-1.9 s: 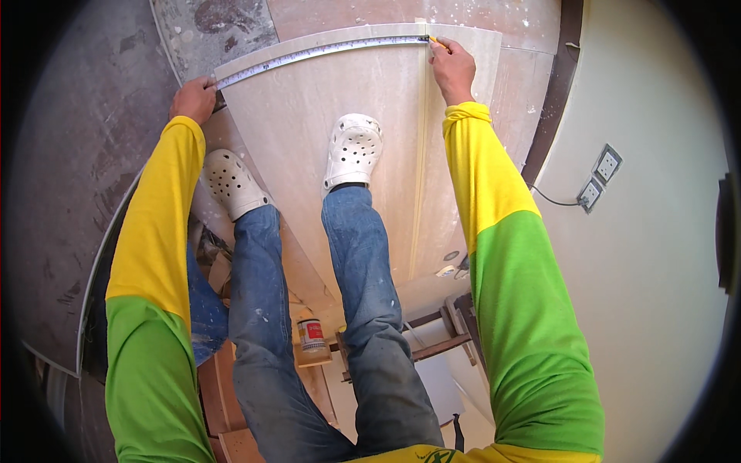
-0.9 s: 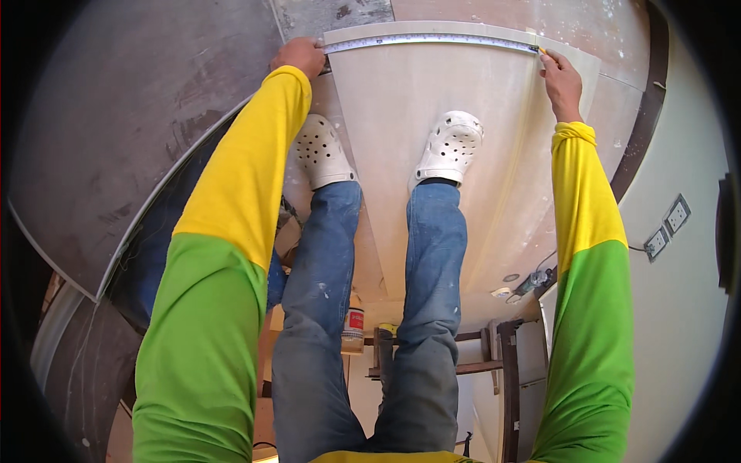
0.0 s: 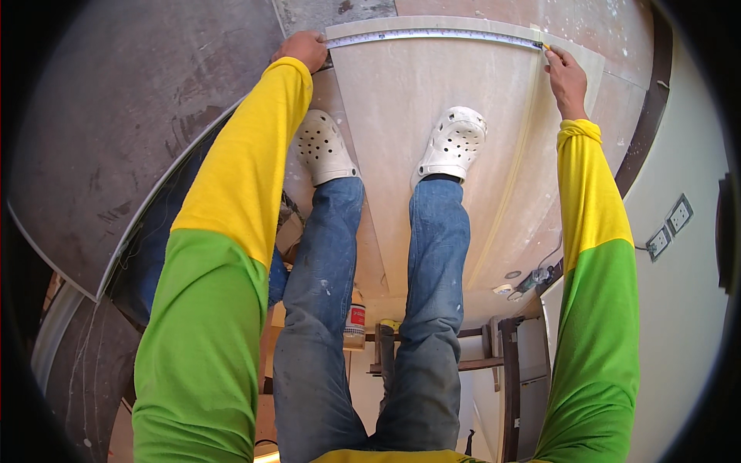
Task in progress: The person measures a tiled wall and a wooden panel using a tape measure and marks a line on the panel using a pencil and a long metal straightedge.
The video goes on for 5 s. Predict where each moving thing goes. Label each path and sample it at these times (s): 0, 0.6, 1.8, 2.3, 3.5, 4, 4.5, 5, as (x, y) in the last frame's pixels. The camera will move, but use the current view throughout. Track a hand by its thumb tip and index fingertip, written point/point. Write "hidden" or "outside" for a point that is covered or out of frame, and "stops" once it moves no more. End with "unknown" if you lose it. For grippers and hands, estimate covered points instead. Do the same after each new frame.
black and orange tape measure: (426, 34) (427, 33) (412, 68) (362, 243) (385, 379) (436, 403) (451, 411) (487, 404)
yellow-orange pencil: (548, 47) (547, 48) (539, 160) hidden hidden hidden (443, 415) hidden
left hand: (320, 39)/(318, 38) (320, 38)/(318, 37) (322, 86)/(315, 87) (315, 302)/(319, 292) (339, 397)/(325, 384) (413, 392)/(409, 383) (443, 409)/(443, 402) (488, 402)/(493, 393)
right hand: (550, 48)/(549, 44) (550, 48)/(549, 45) (541, 157)/(538, 161) (493, 299)/(501, 293) (446, 392)/(445, 387) (451, 420)/(445, 414) (461, 418)/(458, 414) (484, 411)/(478, 406)

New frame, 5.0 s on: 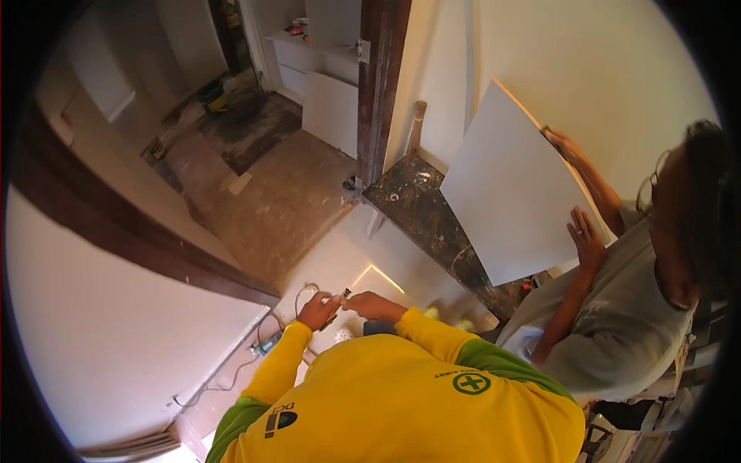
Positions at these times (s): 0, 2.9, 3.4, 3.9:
black and orange tape measure: (332, 308) (312, 339) (269, 350) (284, 364)
right hand: (345, 297)/(354, 311) (317, 344)/(310, 342) (273, 353)/(269, 347) (287, 363)/(282, 356)

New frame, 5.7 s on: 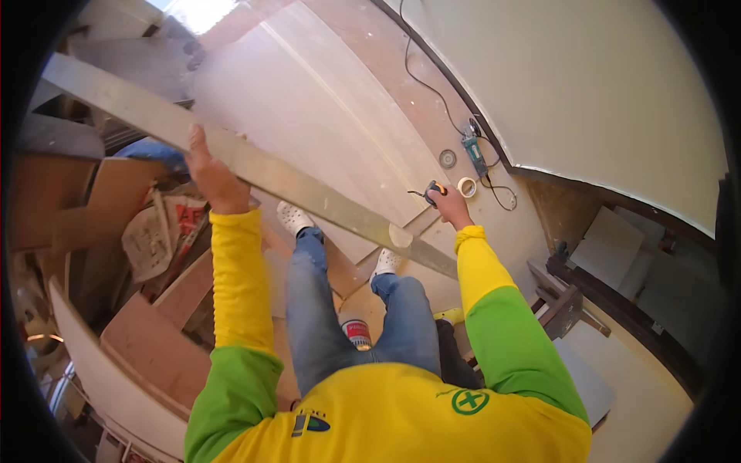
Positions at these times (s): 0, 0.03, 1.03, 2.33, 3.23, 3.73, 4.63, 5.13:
black and orange tape measure: (434, 192) (432, 190) (426, 110) stops
long metal straightedge: (261, 169) (268, 170) (299, 139) (320, 93) (343, 118) (344, 118) (309, 85) (306, 83)
left hand: (193, 125)/(201, 118) (206, 127)/(213, 121) (256, 114)/(254, 113) (320, 76)/(294, 73) (320, 76)/(299, 71) stops
right hand: (434, 189)/(442, 188) (429, 186)/(438, 186) (416, 195)/(422, 174) (392, 184)/(398, 171) (399, 198)/(411, 189) stops

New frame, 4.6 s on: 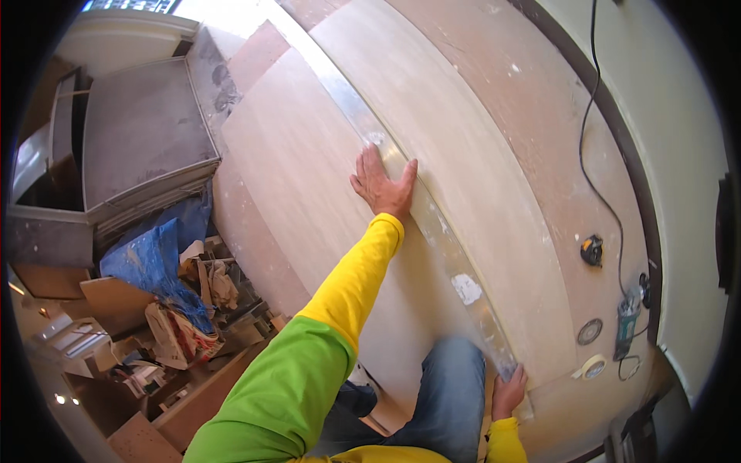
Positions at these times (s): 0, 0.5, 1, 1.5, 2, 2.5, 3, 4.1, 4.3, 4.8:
long metal straightedge: (394, 162) (391, 155) (389, 154) (392, 155) (392, 155) (393, 154) (392, 153) (443, 245) stops

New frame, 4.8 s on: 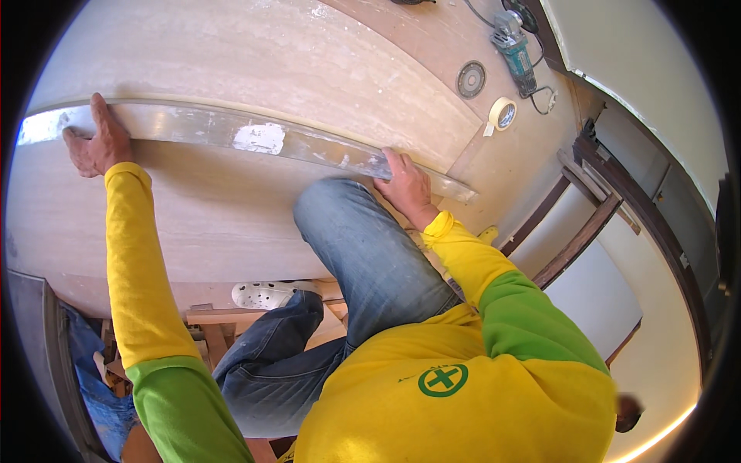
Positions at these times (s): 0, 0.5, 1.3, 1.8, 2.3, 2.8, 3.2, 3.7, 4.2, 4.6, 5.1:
yellow-orange pencil: hidden hidden hidden hidden hidden hidden hidden hidden (396, 160) (212, 83) (202, 131)
long metal straightedge: (199, 124) (149, 116) (110, 104) (139, 90) (112, 103) (109, 101) (108, 101) (110, 101) (90, 110) (137, 113) (181, 123)
right hand: (379, 175)/(387, 148) (380, 172)/(386, 149) (385, 172)/(392, 146) (386, 172)/(393, 144) (386, 173)/(392, 145) (385, 172)/(391, 145) (385, 172)/(391, 144) (385, 172)/(392, 145) (384, 137)/(380, 133) (202, 53)/(201, 49) (224, 123)/(225, 116)

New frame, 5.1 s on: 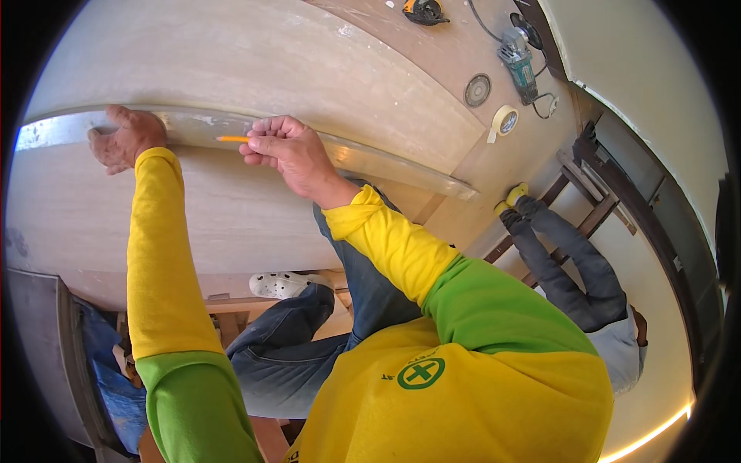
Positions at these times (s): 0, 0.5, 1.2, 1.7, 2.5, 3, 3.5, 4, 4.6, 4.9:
yellow-orange pencil: (235, 139) (296, 129) hidden hidden hidden hidden hidden hidden hidden hidden
long metal straightedge: (208, 127) (210, 125) (237, 128) (218, 110) (237, 130) (232, 129) (184, 108) stops
right hand: (257, 133)/(257, 126) (314, 117)/(304, 116) (445, 192)/(453, 171) stops

